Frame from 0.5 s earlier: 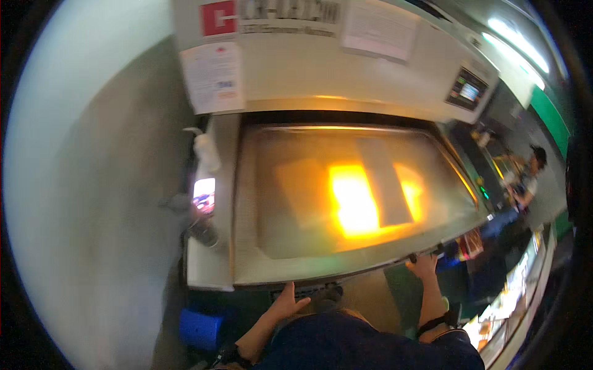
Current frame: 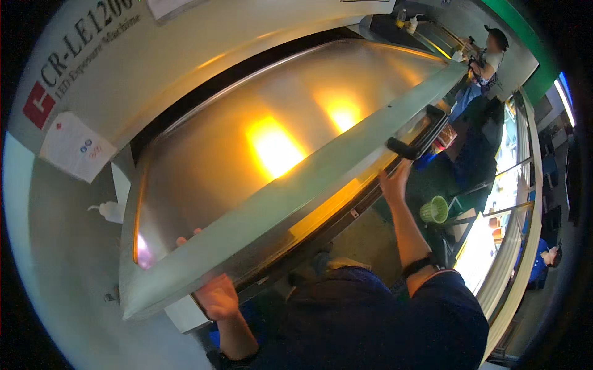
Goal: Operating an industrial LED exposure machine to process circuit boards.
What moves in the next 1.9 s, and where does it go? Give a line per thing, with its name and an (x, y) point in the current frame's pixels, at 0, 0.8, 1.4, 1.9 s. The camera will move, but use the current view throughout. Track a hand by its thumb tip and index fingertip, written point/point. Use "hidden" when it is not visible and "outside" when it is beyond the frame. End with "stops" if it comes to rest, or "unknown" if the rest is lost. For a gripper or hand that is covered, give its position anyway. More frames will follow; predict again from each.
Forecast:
framed translucent exposure machine lid: (287, 139) (309, 78) (354, 49) (354, 49)
gray rectangular circuit board: (304, 122) (327, 159) (477, 271) (498, 281)
left hand: (214, 314)/(178, 252) (134, 252)/(135, 191) (260, 200)/(240, 181) (375, 278)/(382, 258)
right hand: (377, 171)/(402, 153) (340, 203)/(344, 207) (438, 290)/(432, 291) (464, 292)/(462, 290)

